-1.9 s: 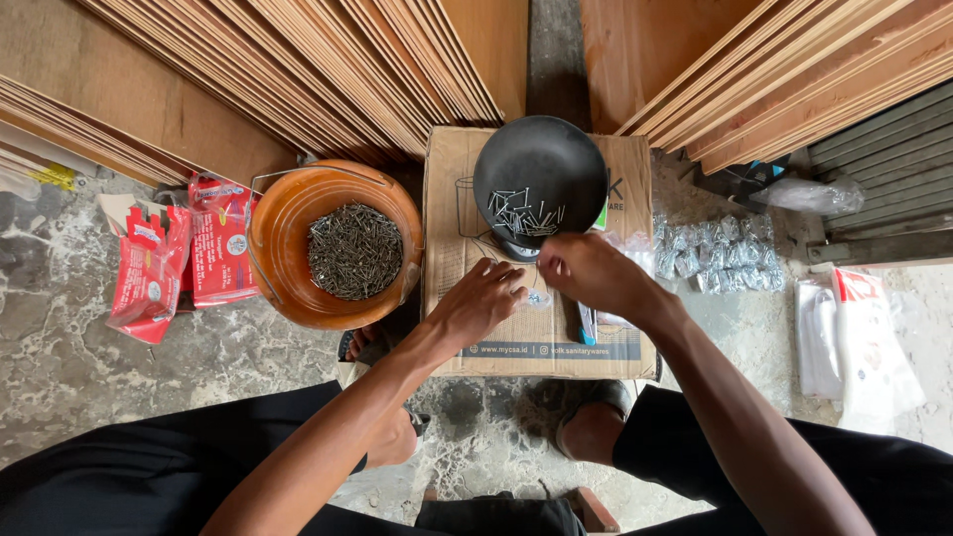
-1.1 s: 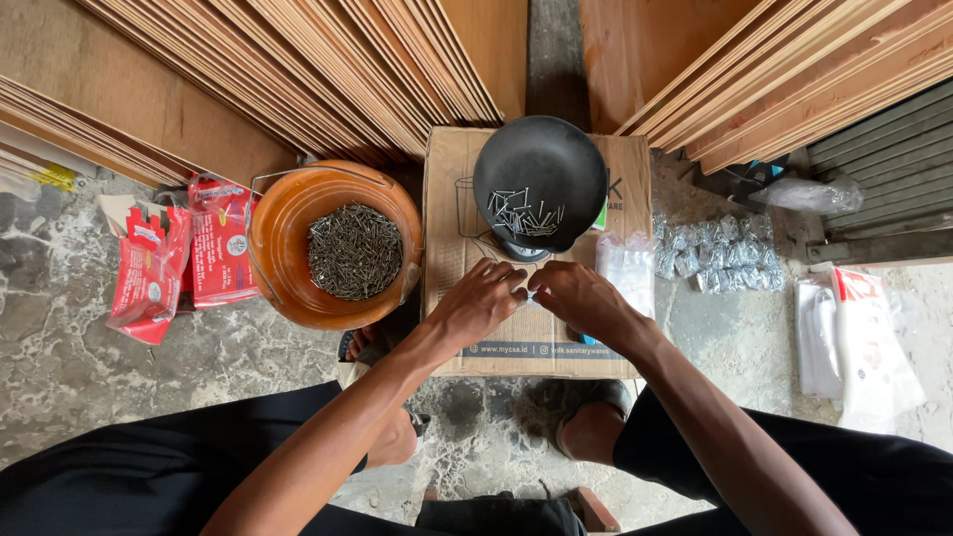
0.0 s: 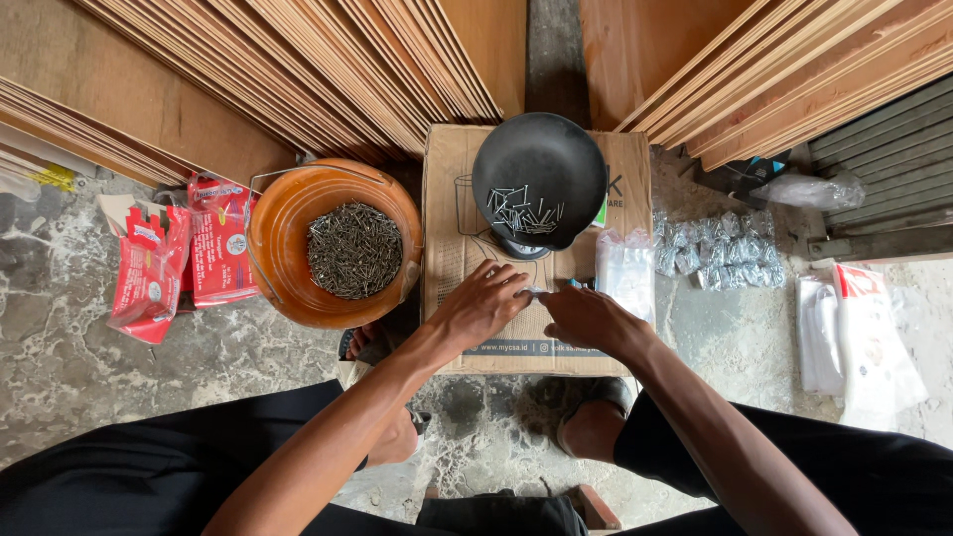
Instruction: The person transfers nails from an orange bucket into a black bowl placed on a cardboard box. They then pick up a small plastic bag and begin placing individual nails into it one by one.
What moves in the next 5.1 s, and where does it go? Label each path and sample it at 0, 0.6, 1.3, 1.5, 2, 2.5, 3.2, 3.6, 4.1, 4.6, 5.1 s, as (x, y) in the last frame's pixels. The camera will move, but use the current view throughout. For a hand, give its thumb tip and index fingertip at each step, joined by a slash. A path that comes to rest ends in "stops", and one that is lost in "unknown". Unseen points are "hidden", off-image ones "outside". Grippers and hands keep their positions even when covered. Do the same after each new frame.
small silver nail: hidden hidden hidden hidden (562, 232) (545, 292) hidden hidden hidden hidden hidden
small silver nail: hidden hidden hidden hidden hidden hidden hidden hidden hidden (552, 214) (548, 281)
right hand: (545, 331)/(542, 310) (547, 306)/(532, 296) (532, 232)/(538, 230) (529, 232)/(539, 233) (544, 244)/(547, 240) (537, 302)/(543, 298) (535, 284)/(535, 285) (526, 233)/(532, 222) (515, 228)/(520, 223) (537, 228)/(541, 217) (542, 290)/(537, 287)

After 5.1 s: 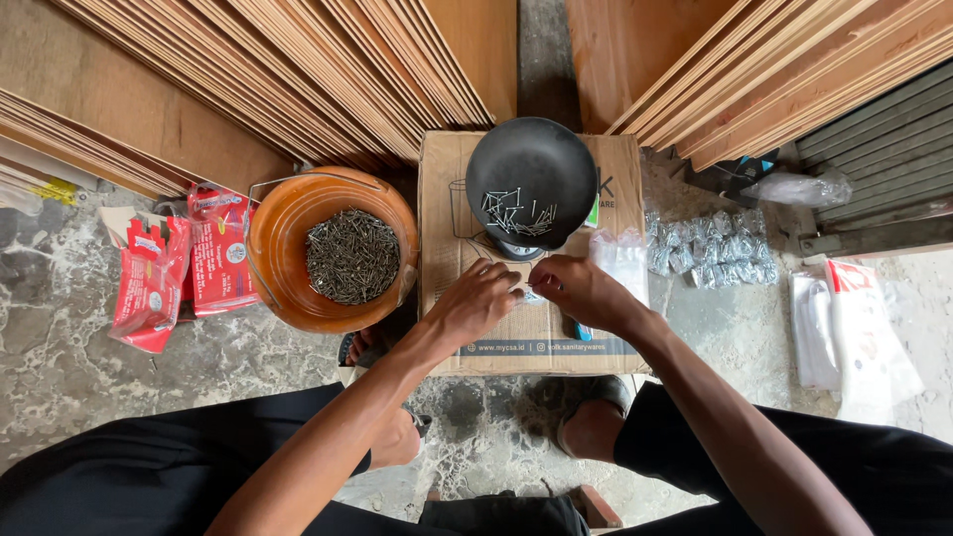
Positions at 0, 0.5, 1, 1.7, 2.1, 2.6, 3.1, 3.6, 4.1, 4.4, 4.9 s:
small silver nail: hidden hidden hidden hidden (532, 212) (548, 279) (537, 288) hidden hidden hidden hidden
right hand: (536, 289)/(532, 286) (531, 292)/(530, 289) (541, 269)/(540, 271) (519, 232)/(526, 232) (528, 218)/(529, 222) (536, 286)/(536, 285) (539, 289)/(531, 288) (536, 272)/(532, 273) (516, 229)/(515, 223) (515, 230)/(521, 227) (528, 210)/(529, 211)

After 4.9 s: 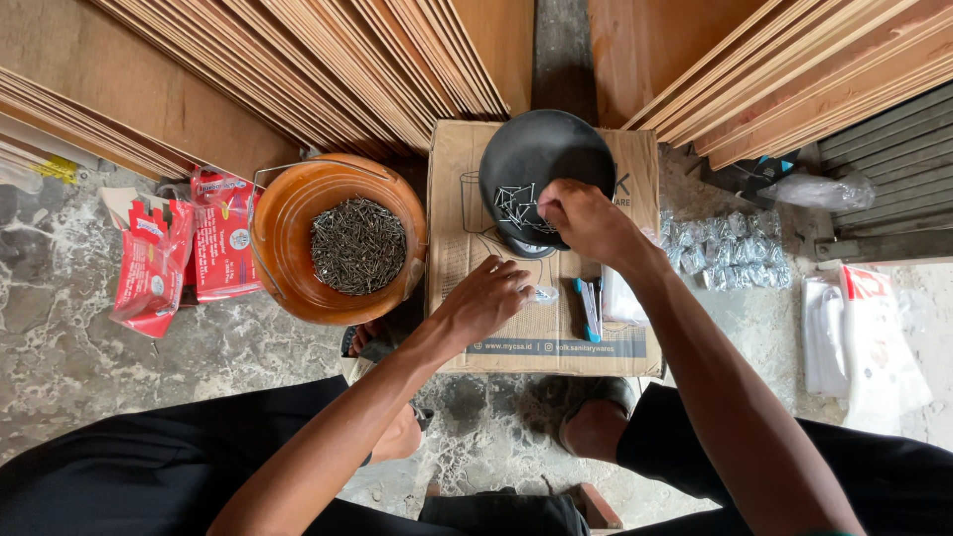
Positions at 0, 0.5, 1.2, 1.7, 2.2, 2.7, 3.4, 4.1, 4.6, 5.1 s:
small silver nail: (546, 210) (551, 279) hidden hidden hidden hidden hidden hidden hidden hidden
small silver nail: hidden hidden hidden hidden hidden (547, 222) (549, 292) hidden hidden hidden
right hand: (545, 208)/(545, 209) (543, 285)/(540, 281) (554, 270)/(553, 268) (550, 232)/(549, 217) (546, 226)/(553, 232) (544, 232)/(544, 233) (548, 298)/(540, 294) (553, 235)/(551, 232) (524, 228)/(535, 228) (527, 220)/(542, 211)

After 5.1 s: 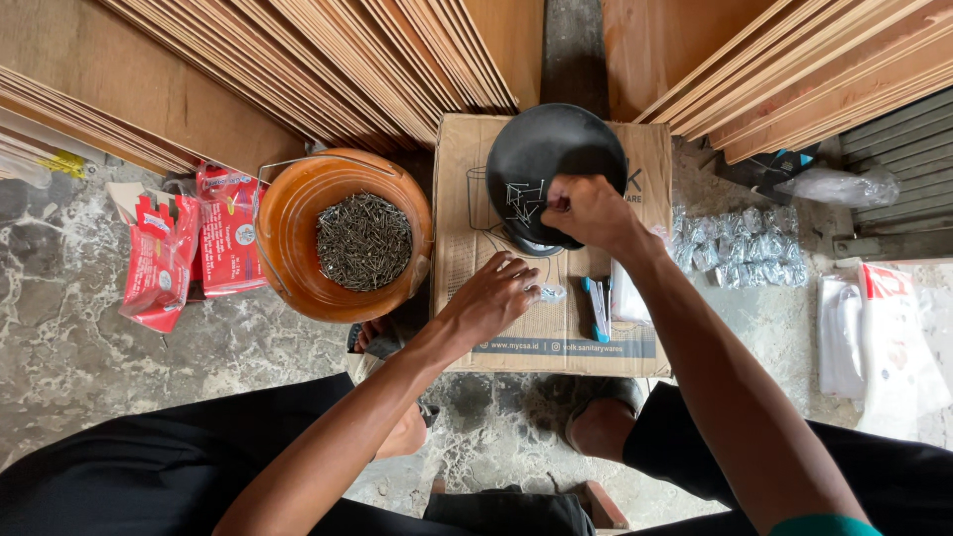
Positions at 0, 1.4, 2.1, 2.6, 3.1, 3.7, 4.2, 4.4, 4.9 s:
small silver nail: (555, 204) (548, 294) hidden hidden hidden hidden hidden hidden hidden
small bunch of silver nails: hidden hidden hidden hidden (550, 219) (552, 215) (538, 215) (540, 209) (556, 282)
right hand: (534, 219)/(549, 209) (555, 299)/(550, 291) (574, 229)/(570, 219) (555, 225)/(554, 221) (549, 221)/(547, 222) (549, 221)/(544, 222) (533, 219)/(540, 223) (539, 210)/(544, 212) (555, 283)/(561, 283)

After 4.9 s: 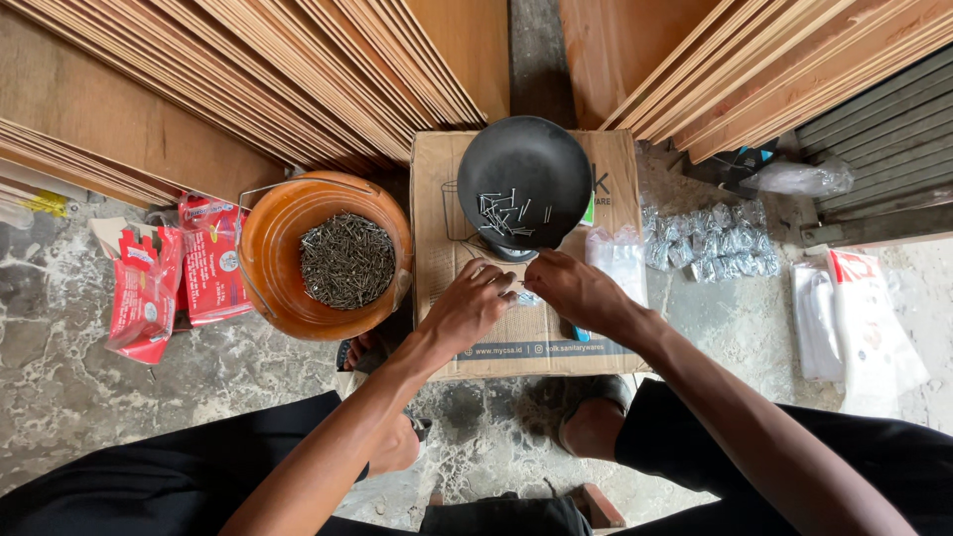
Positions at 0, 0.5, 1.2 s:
right hand: (528, 284)/(534, 284) (530, 294)/(530, 293) (525, 233)/(523, 227)

